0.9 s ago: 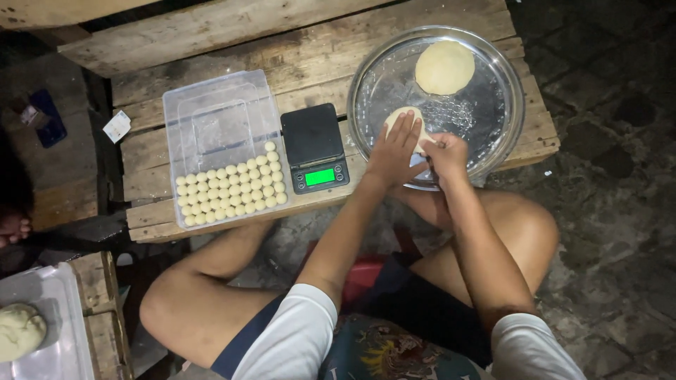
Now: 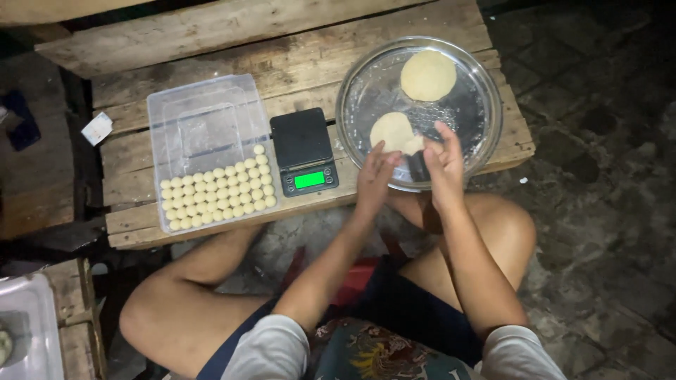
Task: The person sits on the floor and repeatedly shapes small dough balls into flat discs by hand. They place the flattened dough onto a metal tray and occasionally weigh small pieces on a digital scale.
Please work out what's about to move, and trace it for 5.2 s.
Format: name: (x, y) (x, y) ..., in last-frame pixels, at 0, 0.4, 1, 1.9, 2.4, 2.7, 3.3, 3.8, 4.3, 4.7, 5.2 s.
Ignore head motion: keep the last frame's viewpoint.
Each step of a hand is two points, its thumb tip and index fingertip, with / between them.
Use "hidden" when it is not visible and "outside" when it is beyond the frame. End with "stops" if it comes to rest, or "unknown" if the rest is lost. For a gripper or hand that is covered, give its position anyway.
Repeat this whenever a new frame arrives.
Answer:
small dough piece: (413, 145) (362, 173) (304, 143) stops
small dough scrap: hidden hidden hidden hidden hidden hidden (415, 136) (394, 150) (329, 146) hidden hidden
small dark dough cutter: (418, 164) hidden hidden (416, 147) (414, 146) (418, 142) (415, 147) (416, 146) stops
left hand: (392, 160)/(384, 143) (354, 175)/(357, 169) (306, 146)/(300, 140) (376, 274)/(375, 272) (393, 242)/(397, 236) (403, 160)/(409, 129) (411, 163)/(405, 124) (393, 161)/(395, 140) (333, 150)/(330, 144) (304, 144)/(304, 143) (296, 145)/(289, 139)
right hand: (426, 152)/(438, 125) (380, 186)/(382, 145) (410, 154)/(450, 126) (400, 144)/(418, 142) (402, 142)/(412, 140) (410, 135)/(410, 137) (418, 135)/(419, 137) (416, 150)/(393, 146) (423, 148)/(448, 121) (421, 144)/(442, 121) (416, 144)/(431, 124)

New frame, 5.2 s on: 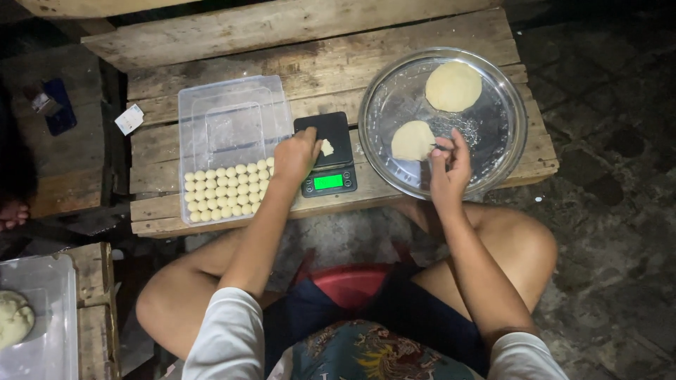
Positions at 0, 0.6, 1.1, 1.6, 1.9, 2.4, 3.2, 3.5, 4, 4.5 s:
tiny dough pinch: hidden hidden hidden hidden hidden hidden hidden (433, 140) (413, 139) (321, 148)
left hand: (318, 143)/(312, 138) (322, 149)/(325, 133) (321, 145)/(321, 140) (343, 268)/(347, 263) (347, 265)/(346, 271) (346, 265)/(349, 266) (342, 262)/(345, 264) (342, 262)/(342, 263) (341, 265)/(345, 261) (337, 261)/(339, 259)
right hand: (439, 150)/(455, 130) (434, 151)/(449, 132) (437, 149)/(445, 132) (434, 148)/(438, 134) (437, 148)/(443, 136) (417, 153)/(434, 141) (433, 141)/(433, 142) (441, 142)/(439, 142) (420, 140)/(414, 136) (321, 146)/(331, 147)

